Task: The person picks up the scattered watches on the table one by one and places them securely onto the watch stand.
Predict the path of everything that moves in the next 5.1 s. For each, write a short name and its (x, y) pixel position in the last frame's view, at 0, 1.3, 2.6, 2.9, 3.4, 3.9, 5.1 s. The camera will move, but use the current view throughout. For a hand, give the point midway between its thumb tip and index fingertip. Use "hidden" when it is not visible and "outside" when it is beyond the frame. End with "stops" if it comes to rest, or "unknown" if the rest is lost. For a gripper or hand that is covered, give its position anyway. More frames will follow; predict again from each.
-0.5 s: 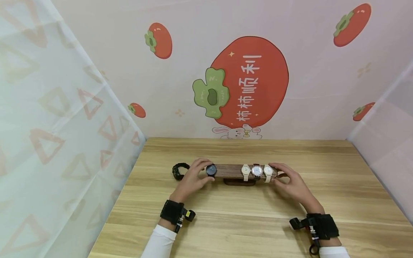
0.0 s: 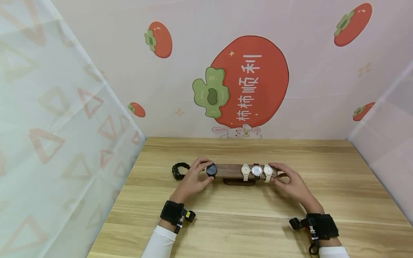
slim black watch with dark blue dial: (212, 170) (215, 170) (223, 171) (226, 171) (230, 171) stops
left hand: (210, 171) (213, 171) (222, 171) (224, 172) (228, 172) stops

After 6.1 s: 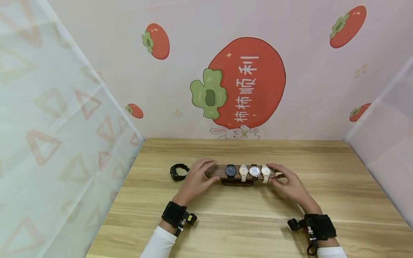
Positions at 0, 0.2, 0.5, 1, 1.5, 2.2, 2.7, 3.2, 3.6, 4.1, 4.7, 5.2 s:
left hand: (216, 171) (211, 171) (205, 169) (192, 169) (182, 170) (175, 171) (174, 171) (175, 172) (174, 172) (176, 172) (181, 170) (184, 171)

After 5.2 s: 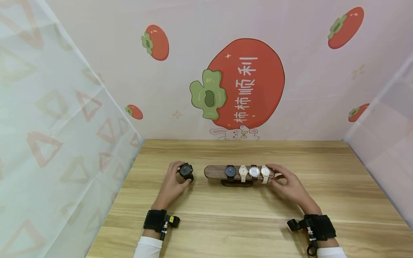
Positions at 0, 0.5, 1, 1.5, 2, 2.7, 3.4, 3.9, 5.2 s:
chunky black sports watch: (186, 171) (190, 171) (194, 172) (201, 171) (206, 172) (210, 172) (216, 172) stops
left hand: (184, 172) (188, 173) (193, 173) (199, 173) (204, 173) (208, 174) (213, 173) (215, 173) (206, 172)

